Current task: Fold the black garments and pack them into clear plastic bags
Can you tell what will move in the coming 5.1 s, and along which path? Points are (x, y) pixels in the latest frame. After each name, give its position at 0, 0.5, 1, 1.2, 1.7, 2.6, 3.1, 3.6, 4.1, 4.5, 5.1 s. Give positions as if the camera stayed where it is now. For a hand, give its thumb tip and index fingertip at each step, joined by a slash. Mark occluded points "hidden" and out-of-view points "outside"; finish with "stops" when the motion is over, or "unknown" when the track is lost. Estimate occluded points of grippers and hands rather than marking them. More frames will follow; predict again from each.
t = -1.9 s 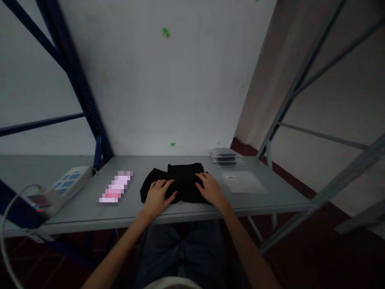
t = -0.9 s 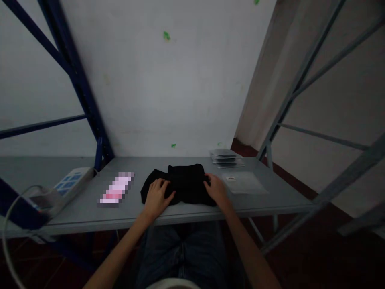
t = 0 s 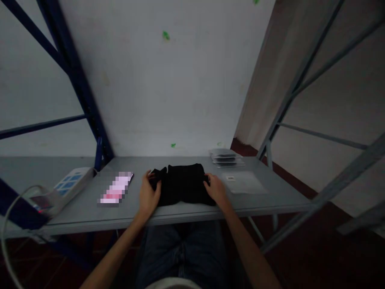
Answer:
left hand: (160, 180)/(151, 170) (150, 179)/(146, 170) (156, 181)/(156, 178) (156, 184)/(157, 181) (153, 186)/(156, 183) (148, 189)/(153, 182) (150, 168)/(150, 163) (166, 175)/(170, 175) (172, 161)/(170, 160) (171, 203)/(172, 196) (152, 192)/(154, 192)
right hand: (205, 182)/(205, 175) (207, 177)/(206, 169) (206, 181)/(206, 175) (208, 179)/(206, 175) (212, 198)/(209, 198) (206, 195)/(208, 195) (209, 188)/(205, 178) (209, 176)/(206, 173) (204, 158)/(204, 154) (199, 190)/(196, 184) (214, 193)/(210, 192)

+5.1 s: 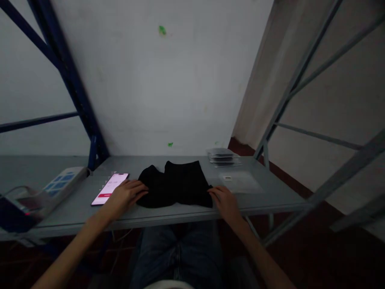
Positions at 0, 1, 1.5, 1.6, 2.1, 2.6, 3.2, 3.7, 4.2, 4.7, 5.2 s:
black garment: (175, 185) (175, 184) (172, 188) (173, 188) (172, 190) (173, 178) (177, 181) (176, 182) (177, 184) (172, 186) (172, 186)
left hand: (147, 192)/(149, 192) (144, 198)/(144, 200) (165, 170)/(167, 167) (169, 174)/(169, 170) (167, 182)/(165, 173) (167, 173)/(164, 166) (167, 173)/(166, 169) (157, 178)/(157, 174) (157, 180)/(157, 174) (184, 186)/(185, 179) (189, 194)/(189, 180)
right hand: (211, 193)/(206, 192) (212, 198)/(208, 196) (197, 171)/(192, 167) (190, 175)/(187, 170) (178, 194)/(187, 177) (176, 184)/(185, 170) (179, 187)/(184, 172) (180, 191)/(185, 177) (180, 197)/(186, 178) (219, 162)/(222, 153) (226, 159)/(224, 151)

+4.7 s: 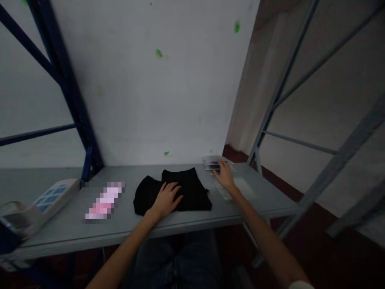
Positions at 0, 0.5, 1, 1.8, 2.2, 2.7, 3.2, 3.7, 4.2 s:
clear plastic bag: (215, 160) (213, 160) (211, 155) (185, 188) (181, 185) (187, 181) (184, 185) (177, 187) (165, 177)
black garment: hidden hidden (211, 155) (186, 189) (182, 186) (186, 183) (186, 188) (185, 192) (183, 184)
left hand: (181, 195)/(181, 187) (185, 203)/(186, 188) (197, 224)/(200, 203) (187, 199)/(191, 196) (199, 195)/(199, 194) (176, 185)/(176, 186) (177, 190)/(177, 189) (177, 195)/(178, 191) (155, 180)/(154, 180)
right hand: (214, 170)/(216, 161) (221, 167)/(218, 159) (217, 155)/(216, 153) (208, 198)/(206, 194) (203, 192)/(200, 192) (208, 180)/(207, 182) (196, 190)/(192, 188) (191, 196)/(185, 190) (197, 185)/(189, 179)

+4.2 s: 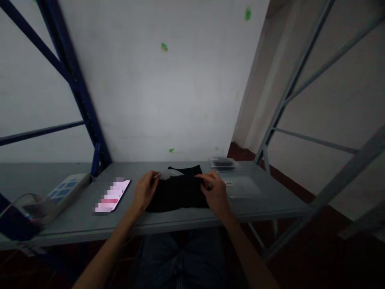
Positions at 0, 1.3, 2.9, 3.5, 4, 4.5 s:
clear plastic bag: (170, 174) (189, 177) hidden (241, 187) stops
black garment: (188, 181) (182, 195) (184, 189) stops
left hand: (160, 177)/(159, 176) (183, 189)/(184, 189) (176, 198)/(177, 187) (173, 203)/(170, 185) (173, 205)/(170, 185) (172, 196)/(169, 185)
right hand: (202, 183)/(194, 177) (186, 191)/(183, 188) unknown

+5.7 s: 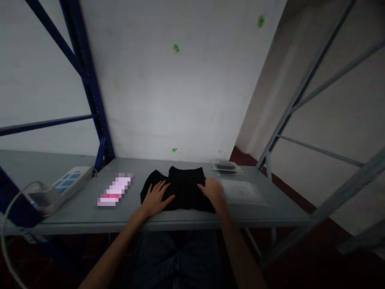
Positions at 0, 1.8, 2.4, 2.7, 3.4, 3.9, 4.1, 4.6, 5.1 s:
left hand: (174, 196)/(171, 184) (151, 177)/(142, 171) (157, 181)/(157, 179) (156, 189)/(158, 186) (155, 202)/(157, 204) (151, 187)/(157, 180) (154, 182)/(157, 180) (155, 171)/(155, 166) (171, 179)/(172, 179)
right hand: (199, 185)/(204, 185) (204, 183)/(206, 183) (207, 179)/(207, 178) (214, 187)/(210, 183) (216, 202)/(212, 202) (217, 196)/(214, 197) (212, 192)/(209, 186) (210, 188)/(206, 186) (212, 178)/(210, 177)

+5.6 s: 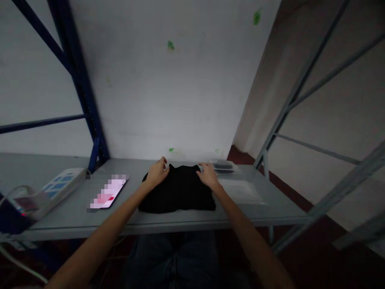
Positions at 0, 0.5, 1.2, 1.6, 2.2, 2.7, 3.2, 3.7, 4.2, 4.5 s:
left hand: (169, 168)/(168, 166) (155, 208)/(156, 203) (154, 205)/(155, 205) (172, 181)/(175, 176) (171, 185)/(169, 175) (172, 181)/(170, 172) (179, 174)/(176, 167) (173, 174)/(171, 166) (174, 173)/(173, 165) (182, 189)/(179, 178)
right hand: (199, 171)/(200, 164) (210, 205)/(207, 200) (214, 205)/(211, 203) (196, 183)/(192, 181) (179, 193)/(189, 179) (177, 189)/(188, 175) (184, 175)/(188, 166) (182, 177)/(192, 168) (189, 172)/(187, 168) (182, 186)/(187, 176)

